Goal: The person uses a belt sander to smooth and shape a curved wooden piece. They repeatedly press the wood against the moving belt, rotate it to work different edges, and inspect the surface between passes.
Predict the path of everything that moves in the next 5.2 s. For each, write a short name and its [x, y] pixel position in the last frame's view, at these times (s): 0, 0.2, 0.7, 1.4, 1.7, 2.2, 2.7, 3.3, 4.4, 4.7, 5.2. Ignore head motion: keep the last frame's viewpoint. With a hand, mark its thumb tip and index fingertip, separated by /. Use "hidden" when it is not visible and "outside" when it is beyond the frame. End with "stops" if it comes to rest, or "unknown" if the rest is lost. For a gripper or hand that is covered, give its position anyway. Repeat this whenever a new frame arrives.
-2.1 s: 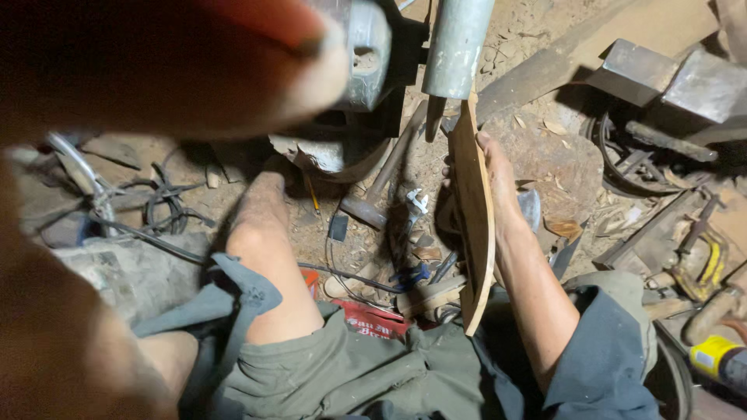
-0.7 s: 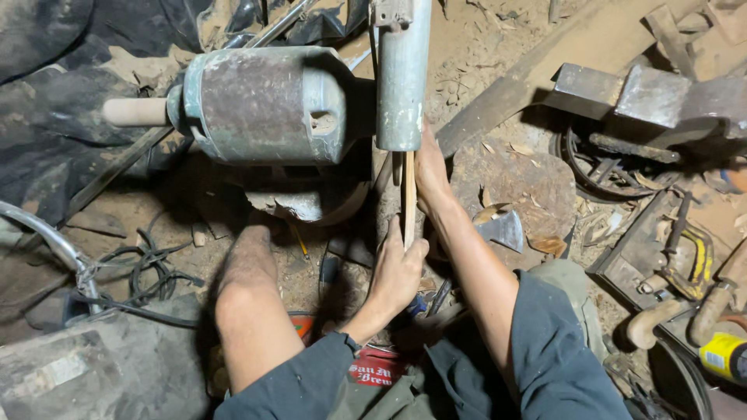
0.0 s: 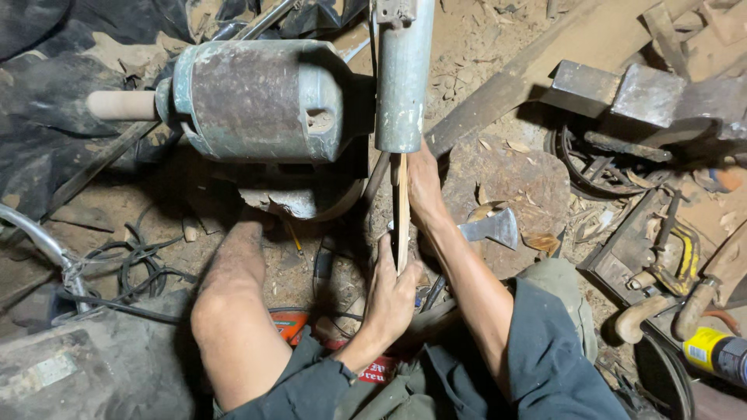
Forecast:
curved wooden piece: [403, 187] [400, 196] [399, 241] [399, 260] [421, 264] [453, 262] [450, 242] [436, 215] [406, 185] [403, 197] [404, 241]
left hand: [417, 261]/[391, 233] [415, 283]/[389, 252] [411, 333]/[381, 300] [409, 377]/[381, 339] [431, 377]/[389, 327] [443, 329]/[444, 298] [448, 290]/[450, 264] [426, 248]/[420, 225] [419, 247]/[392, 229] [417, 276]/[389, 255] [415, 331]/[387, 305]
right hand: [410, 140]/[402, 124] [411, 151]/[406, 128] [409, 199]/[410, 175] [408, 230]/[411, 201] [442, 229]/[431, 201] [463, 191]/[434, 197] [455, 170]/[428, 174] [437, 139]/[417, 151] [408, 136]/[397, 135] [412, 145]/[405, 128] [413, 196]/[414, 171]

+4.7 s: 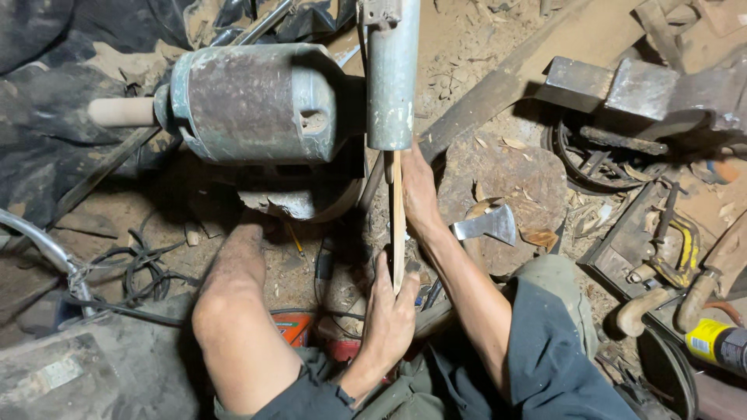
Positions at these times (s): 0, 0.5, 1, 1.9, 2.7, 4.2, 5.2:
curved wooden piece: [397, 198] [399, 241] [396, 265] [437, 244] [484, 215] [469, 245] [439, 196]
left hand: [413, 275]/[385, 255] [411, 330]/[384, 305] [409, 366]/[383, 337] [415, 365]/[385, 313] [379, 283]/[347, 243] [455, 338]/[442, 307] [453, 320]/[413, 258]
right hand: [405, 147]/[398, 131] [406, 197]/[407, 172] [404, 228]/[408, 199] [481, 219]/[457, 197] [500, 208]/[498, 199] [489, 189]/[473, 167] [455, 145]/[436, 146]

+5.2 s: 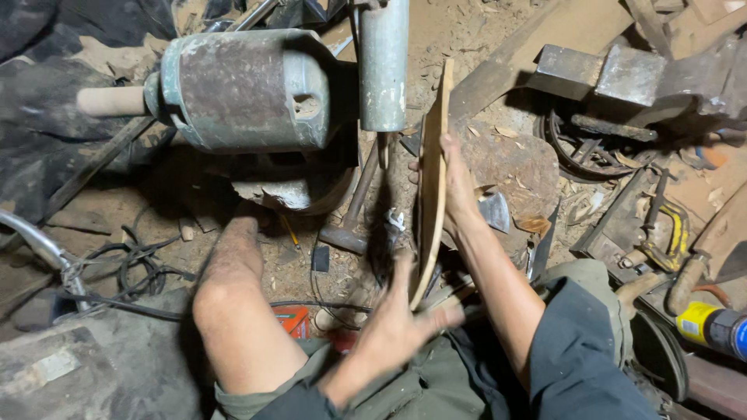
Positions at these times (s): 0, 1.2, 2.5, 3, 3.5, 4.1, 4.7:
curved wooden piece: [433, 187] [393, 213] [428, 214] [397, 178] [402, 178] [395, 187] [394, 184]
left hand: [448, 306]/[408, 247] [405, 292]/[401, 286] [423, 266]/[434, 256] [390, 226]/[396, 214] [387, 204]/[398, 200] [383, 232]/[398, 236] [385, 231]/[394, 220]
right hand: [447, 135]/[429, 138] [400, 174]/[403, 151] [438, 176]/[419, 168] [405, 140]/[390, 156] [397, 131]/[390, 136] [402, 145]/[388, 148] [398, 140]/[385, 156]

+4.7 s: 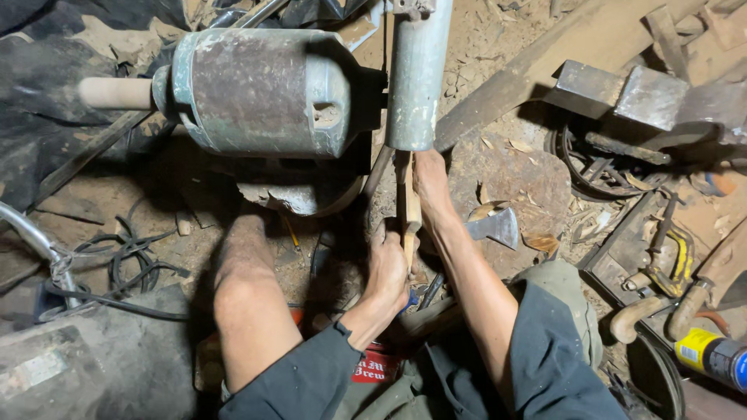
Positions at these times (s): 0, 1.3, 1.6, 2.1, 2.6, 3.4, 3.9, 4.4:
curved wooden piece: [409, 187] [407, 212] [439, 211] [432, 194] [413, 178] [413, 181] [409, 194] [408, 209]
left hand: [396, 235]/[405, 224] [397, 267]/[407, 252] [430, 256]/[442, 259] [419, 235]/[430, 230] [398, 204]/[407, 200] [399, 216]/[411, 215] [396, 235]/[409, 245] [397, 257]/[409, 263]
right hand: [417, 141]/[400, 156] [421, 167]/[411, 153] [452, 164]/[431, 165] [443, 143]/[423, 143] [410, 122]/[401, 122] [411, 128]/[400, 127] [421, 143]/[405, 130] [420, 167]/[409, 151]

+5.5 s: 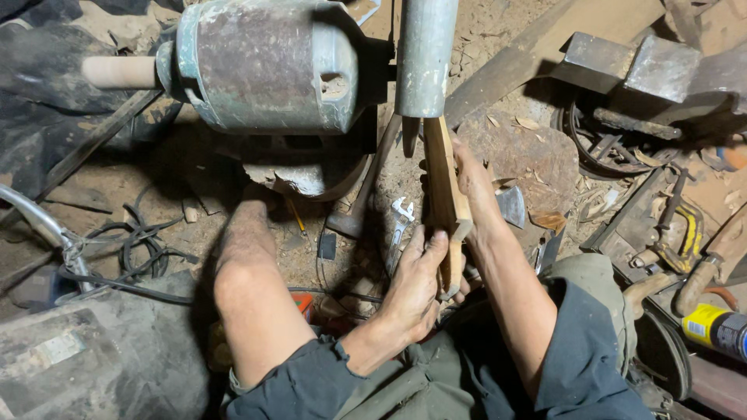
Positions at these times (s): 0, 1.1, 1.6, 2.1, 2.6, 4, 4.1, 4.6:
curved wooden piece: [446, 189] [418, 265] [420, 229] [421, 197] [419, 176] [416, 180] [415, 179] [415, 186]
left hand: [437, 234]/[447, 229] [413, 326]/[428, 328] [407, 295]/[422, 301] [408, 242]/[423, 248] [407, 196]/[418, 206] [403, 175]/[417, 189] [404, 184]/[415, 195] [405, 229]/[418, 236]
right hand: [458, 141]/[438, 141] [423, 197]/[419, 174] [423, 154]/[420, 134] [421, 123]/[407, 138] [415, 105]/[412, 92] [416, 100]/[403, 97] [411, 103]/[400, 102] [416, 113]/[400, 119]

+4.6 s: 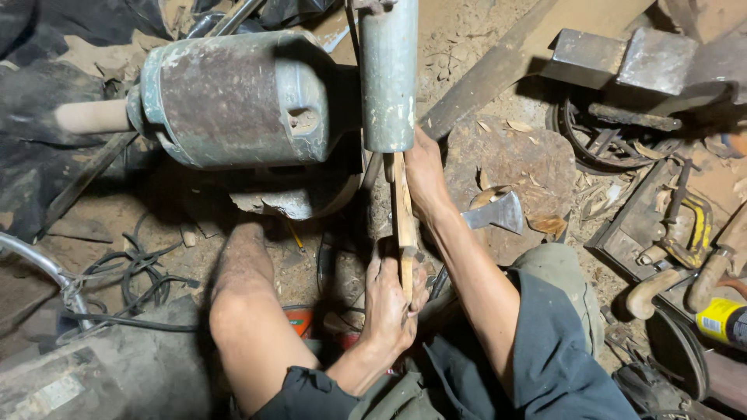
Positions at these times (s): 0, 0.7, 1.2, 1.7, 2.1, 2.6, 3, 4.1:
curved wooden piece: [403, 204] [451, 224] [443, 216] [411, 179] [409, 182] [401, 202] [423, 202] [469, 224]
left hand: [395, 250]/[409, 257] [442, 280]/[459, 291] [429, 265]/[439, 264] [395, 206]/[409, 204] [396, 197]/[414, 206] [395, 255]/[403, 246] [399, 281]/[403, 279] [424, 328]/[416, 303]
right hand: [399, 127]/[383, 134] [451, 157]/[428, 163] [441, 147]/[416, 164] [402, 112]/[395, 113] [401, 104]/[391, 105] [401, 138]/[390, 130] [451, 179]/[427, 169] [480, 233]/[474, 197]

